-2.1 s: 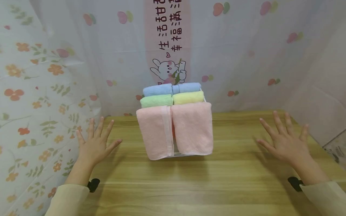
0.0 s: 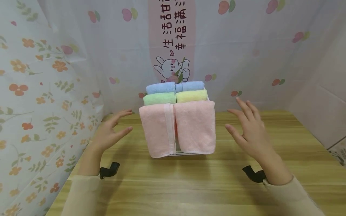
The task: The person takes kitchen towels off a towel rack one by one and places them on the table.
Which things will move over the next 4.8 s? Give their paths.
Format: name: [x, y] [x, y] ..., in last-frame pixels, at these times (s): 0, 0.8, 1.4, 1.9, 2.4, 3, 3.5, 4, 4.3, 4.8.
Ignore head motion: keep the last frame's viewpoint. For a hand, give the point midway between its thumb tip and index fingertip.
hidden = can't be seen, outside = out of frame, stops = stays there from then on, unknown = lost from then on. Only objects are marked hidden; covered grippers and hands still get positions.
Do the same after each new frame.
pink towel: [195, 126] [195, 126] [196, 125] [197, 124] [199, 121] [198, 121] [196, 123] [197, 119] [198, 113] [204, 110]
left hand: [133, 120] [148, 122] stops
right hand: [229, 117] [212, 115] [209, 113] [206, 109] [208, 104] [210, 106] [201, 107] [204, 100] [206, 94] [218, 91]

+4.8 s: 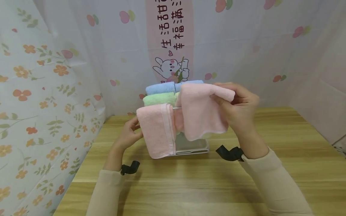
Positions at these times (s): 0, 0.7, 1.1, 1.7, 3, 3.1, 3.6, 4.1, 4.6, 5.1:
pink towel: [204, 109] [222, 93] [243, 83] [263, 83] [249, 118] [246, 122] [232, 127] [226, 121] stops
right hand: [216, 90] [247, 81] [270, 76] [286, 78] [257, 103] [253, 106] [235, 112] [229, 107] [225, 107] [226, 112]

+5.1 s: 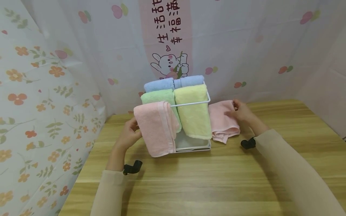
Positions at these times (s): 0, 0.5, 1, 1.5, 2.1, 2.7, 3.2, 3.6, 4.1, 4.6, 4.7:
right hand: [228, 108] [233, 110] [231, 120] [234, 120] [236, 121] [214, 123] [190, 120] [175, 116] [160, 111] [158, 113] [161, 115]

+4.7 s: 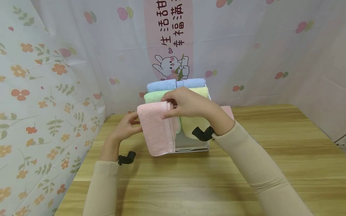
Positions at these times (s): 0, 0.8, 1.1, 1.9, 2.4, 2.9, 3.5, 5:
pink towel: [158, 127] [161, 126] [162, 125] [165, 116] [164, 114] [169, 109] [191, 105] [248, 97]
right hand: [163, 114] [168, 109] [169, 107] [174, 98] [176, 96] [185, 93] [212, 89] [274, 89]

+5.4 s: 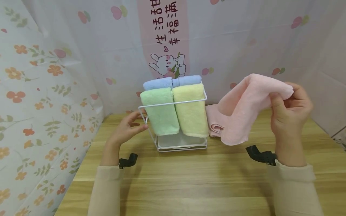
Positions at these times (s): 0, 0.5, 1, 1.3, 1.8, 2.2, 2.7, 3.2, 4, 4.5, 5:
pink towel: [249, 105] [239, 115] hidden [217, 115] [232, 111] [240, 112] [240, 115] [240, 123] stops
right hand: [275, 88] [264, 99] [256, 108] [251, 107] [252, 102] [251, 99] [250, 107] [255, 110] [244, 100] [223, 91] [203, 87]

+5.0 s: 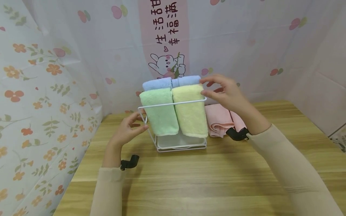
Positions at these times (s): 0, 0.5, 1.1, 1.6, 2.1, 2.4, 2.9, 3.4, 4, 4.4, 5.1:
yellow towel: [190, 110] [190, 110] [192, 110] [191, 108] [190, 106] [190, 105] [192, 103] [193, 98] [198, 87] [206, 79] [225, 72]
right hand: [203, 87] [195, 91] [196, 91] [196, 87] [197, 86] [198, 85] [204, 83] [211, 80] [223, 74] [236, 70] [255, 66]

